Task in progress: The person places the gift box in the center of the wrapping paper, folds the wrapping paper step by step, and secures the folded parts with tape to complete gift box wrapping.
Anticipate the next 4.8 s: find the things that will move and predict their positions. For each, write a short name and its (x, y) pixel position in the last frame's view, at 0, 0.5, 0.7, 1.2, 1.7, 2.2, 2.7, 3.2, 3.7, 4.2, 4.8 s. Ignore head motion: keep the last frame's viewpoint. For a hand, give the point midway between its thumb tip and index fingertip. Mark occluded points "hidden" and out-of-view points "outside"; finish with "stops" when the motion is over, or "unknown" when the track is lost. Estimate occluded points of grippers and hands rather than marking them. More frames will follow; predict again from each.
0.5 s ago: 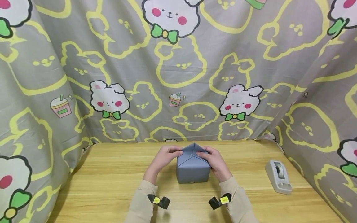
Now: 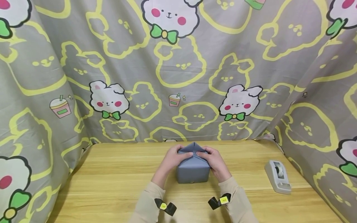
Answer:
left hand: (190, 153) (191, 154) (191, 153) (192, 153) (190, 155) (188, 160) (187, 160) (188, 162) (190, 165) stops
right hand: (197, 153) (200, 152) (202, 152) (198, 152) (198, 152) (198, 152) (199, 160) (198, 162) (199, 165) (201, 164) (229, 161)

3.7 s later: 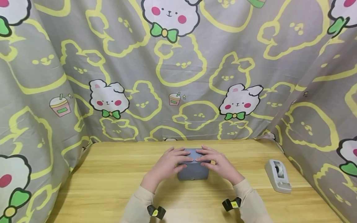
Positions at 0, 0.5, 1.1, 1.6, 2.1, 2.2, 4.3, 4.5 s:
right hand: (199, 165) (201, 164) (229, 160) (290, 169) (287, 181) (287, 181) (286, 187) (287, 190)

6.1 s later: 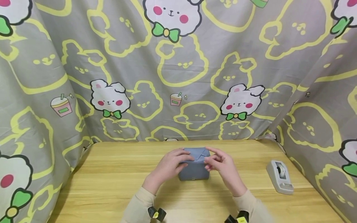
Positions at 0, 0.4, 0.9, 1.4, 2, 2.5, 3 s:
piece of clear tape: (203, 159) (196, 158) stops
left hand: (191, 164) (191, 164) (191, 164) (191, 165) (191, 164) (191, 164) (185, 158)
right hand: (206, 154) (200, 152) (198, 153) (198, 154) (196, 163) (196, 164) (210, 161)

